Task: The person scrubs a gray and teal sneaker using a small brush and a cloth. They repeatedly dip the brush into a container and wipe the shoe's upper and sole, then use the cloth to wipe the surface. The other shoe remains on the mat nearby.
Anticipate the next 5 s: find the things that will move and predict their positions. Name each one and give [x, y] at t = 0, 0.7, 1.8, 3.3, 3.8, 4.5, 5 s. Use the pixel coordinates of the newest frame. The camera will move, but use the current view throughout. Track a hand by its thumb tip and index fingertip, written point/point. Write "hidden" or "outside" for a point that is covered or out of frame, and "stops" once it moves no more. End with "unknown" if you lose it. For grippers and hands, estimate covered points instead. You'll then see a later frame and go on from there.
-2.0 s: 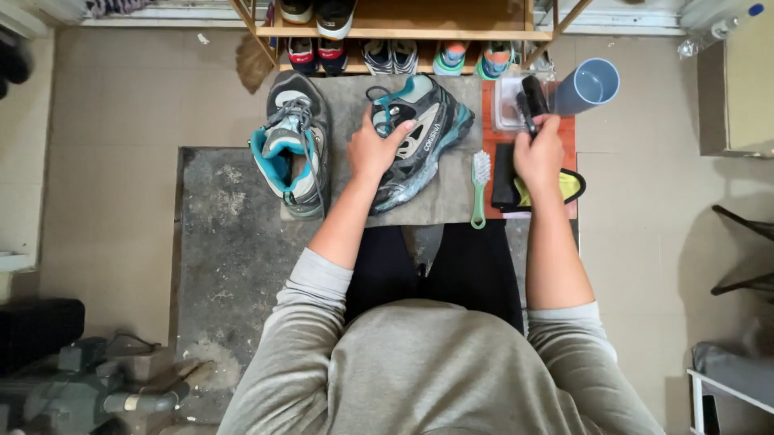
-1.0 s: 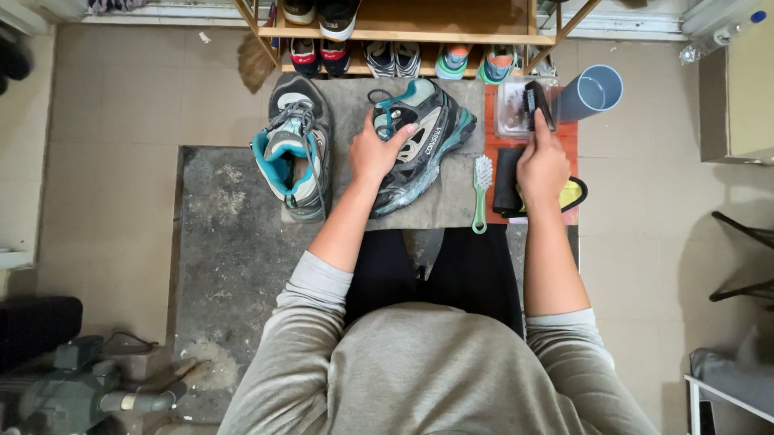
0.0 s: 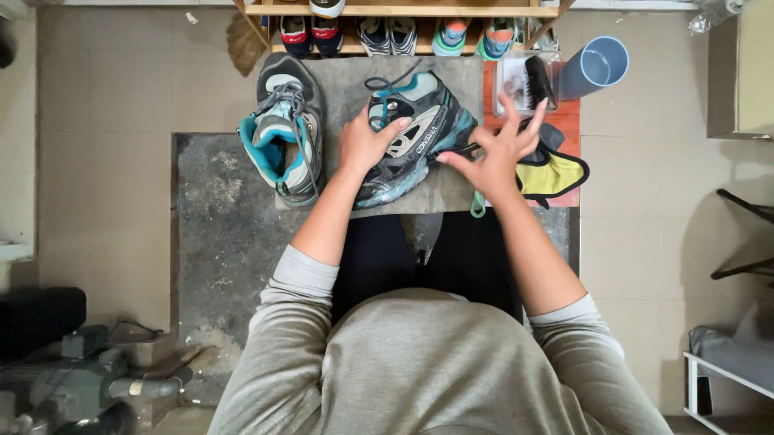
small thin black brush: [474, 149] [484, 143] [493, 137] [463, 160] [496, 139] [496, 142] [485, 147]
right hand: [436, 156]/[473, 148] [448, 140]/[484, 138] [460, 130]/[490, 135] [423, 164]/[453, 151] [462, 132]/[490, 137] [464, 136]/[493, 145] [452, 145]/[481, 151]

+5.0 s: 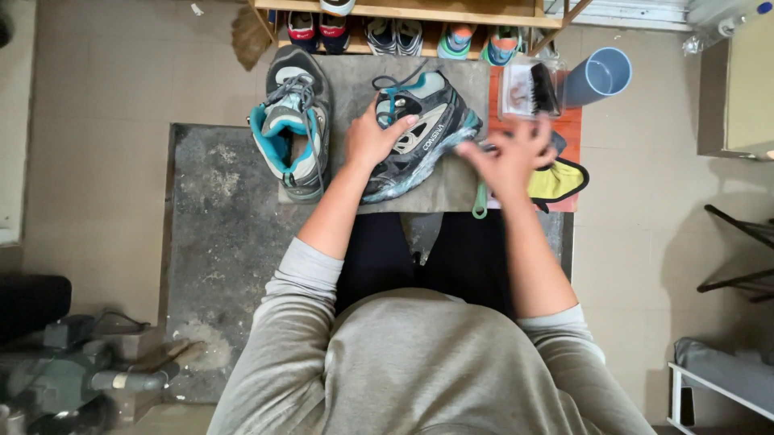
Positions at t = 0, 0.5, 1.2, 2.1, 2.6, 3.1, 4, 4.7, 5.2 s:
small thin black brush: [491, 147] [508, 144] [496, 145] [512, 137] [494, 146] [487, 147] [438, 181] [439, 179] [470, 162]
right hand: [459, 144]/[486, 152] [477, 136]/[501, 147] [467, 139]/[494, 151] [488, 129]/[513, 144] [464, 142]/[491, 149] [456, 148]/[485, 152] [401, 189]/[430, 184] [395, 187]/[427, 181] [434, 162]/[459, 164]

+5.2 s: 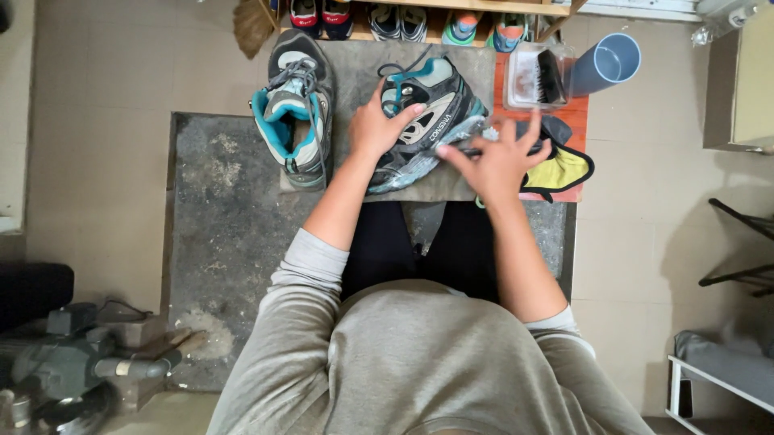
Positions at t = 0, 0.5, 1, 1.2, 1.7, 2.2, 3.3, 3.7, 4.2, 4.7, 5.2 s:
small thin black brush: [475, 150] [458, 158] [499, 130] [480, 145] [507, 130] [508, 137] [492, 143] [487, 139] [472, 154] [459, 162] [469, 152]
right hand: [439, 149]/[464, 152] [425, 163]/[452, 157] [467, 127]/[495, 133] [444, 146]/[475, 143] [481, 124]/[509, 131] [481, 138]/[504, 138] [489, 147]/[494, 155] [486, 140]/[493, 156] [460, 149]/[470, 164] [452, 159]/[458, 172] [465, 153]/[469, 169]

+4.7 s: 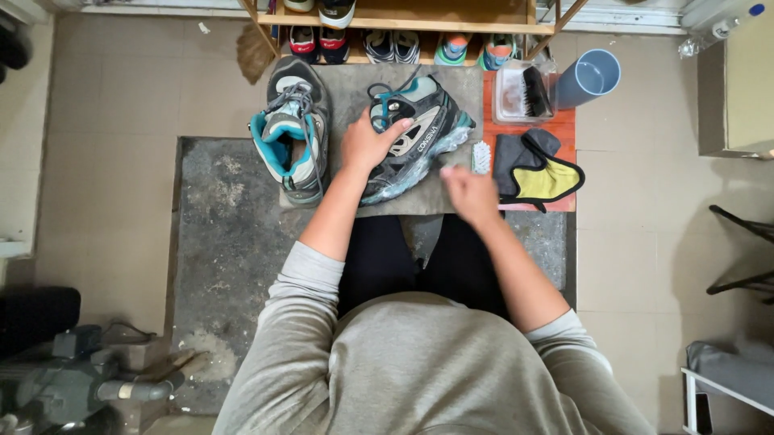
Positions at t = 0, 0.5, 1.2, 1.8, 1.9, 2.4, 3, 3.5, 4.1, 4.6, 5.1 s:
small thin black brush: [450, 175] [459, 166] [442, 178] [462, 162] [447, 178] [449, 179] [432, 197] [446, 184] [419, 207] [450, 193] [425, 206]
left hand: [409, 122]/[371, 109] [408, 122]/[370, 111] [408, 120]/[371, 110] [409, 122]/[369, 110] [410, 123]/[370, 110] [413, 126]/[375, 109] [411, 125]/[374, 109] [411, 125]/[374, 109] [418, 133]/[384, 116] [422, 135]/[391, 125] [423, 137]/[395, 132]
right hand: [442, 173]/[450, 185] [455, 166]/[461, 182] [439, 176]/[444, 193] [446, 158]/[469, 180] [425, 175]/[448, 190] [428, 177]/[451, 192] [414, 199]/[442, 211] [425, 180]/[444, 196] [403, 204]/[423, 217] [429, 188]/[447, 206] [407, 201]/[426, 215]

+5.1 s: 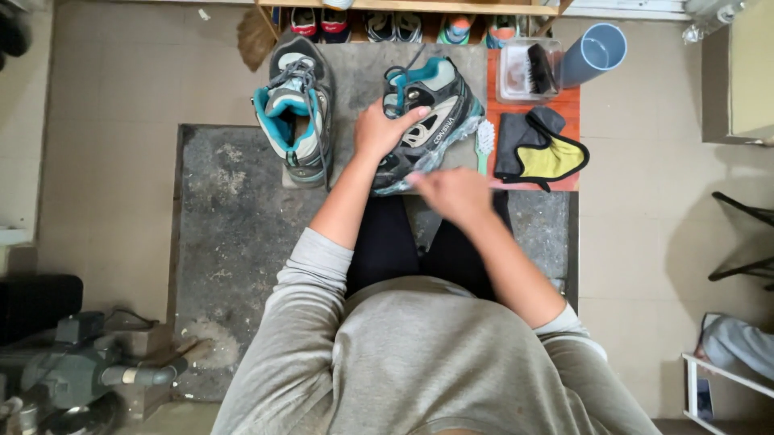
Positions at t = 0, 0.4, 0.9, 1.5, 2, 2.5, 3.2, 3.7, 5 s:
gray and teal sneaker: [427, 123] [426, 123] [422, 119] [385, 107] [414, 114] [417, 114] [426, 123] [420, 119] [425, 133]
small thin black brush: [431, 182] [427, 183] [479, 140] [542, 78] [541, 78] [526, 90] [454, 134] [447, 120] [464, 116]
left hand: [430, 110]/[400, 106] [429, 110]/[401, 108] [424, 104]/[397, 106] [375, 88]/[365, 104] [405, 98]/[384, 108] [413, 99]/[388, 111] [424, 108]/[389, 96] [422, 106]/[400, 99] [435, 121]/[412, 104]
right hand: [412, 176]/[432, 192] [409, 180]/[431, 197] [461, 132]/[476, 153] [549, 103]/[550, 86] [543, 99]/[551, 60] [529, 99]/[532, 84] [423, 140]/[457, 135] [414, 124]/[447, 115] [427, 118]/[475, 117]

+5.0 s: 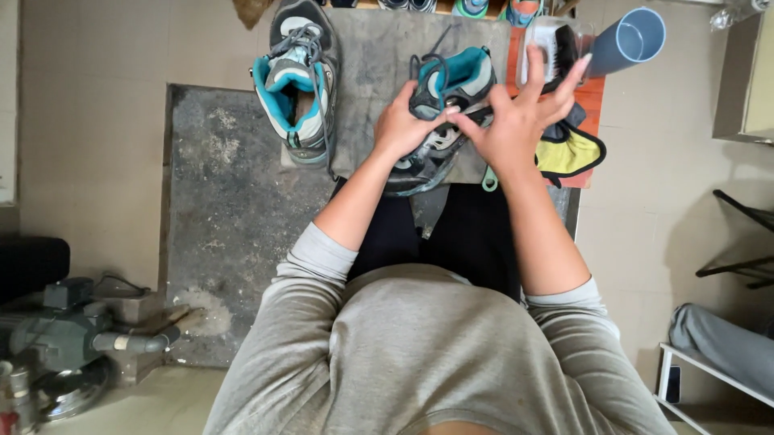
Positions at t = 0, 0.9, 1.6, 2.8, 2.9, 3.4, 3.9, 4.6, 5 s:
gray and teal sneaker: [440, 121] [440, 125] [445, 129] [443, 130] [446, 135] [438, 144] stops
small thin black brush: [486, 109] [497, 124] [499, 142] [487, 162] [488, 164] [491, 196] [494, 199] [484, 149] [470, 160]
left hand: [453, 110]/[427, 87] [453, 112]/[421, 83] [459, 123]/[429, 89] [454, 123]/[435, 96] [459, 133]/[436, 98] [449, 156]/[418, 107] [447, 165]/[412, 112] [431, 151]/[418, 114] [430, 154]/[420, 116]
right hand: [446, 108]/[497, 110] [457, 122]/[500, 127] [461, 140]/[501, 143] [456, 152]/[492, 162] [459, 154]/[497, 166] [470, 188]/[493, 199] [482, 194]/[495, 208] [459, 148]/[487, 146] [438, 164]/[471, 158]

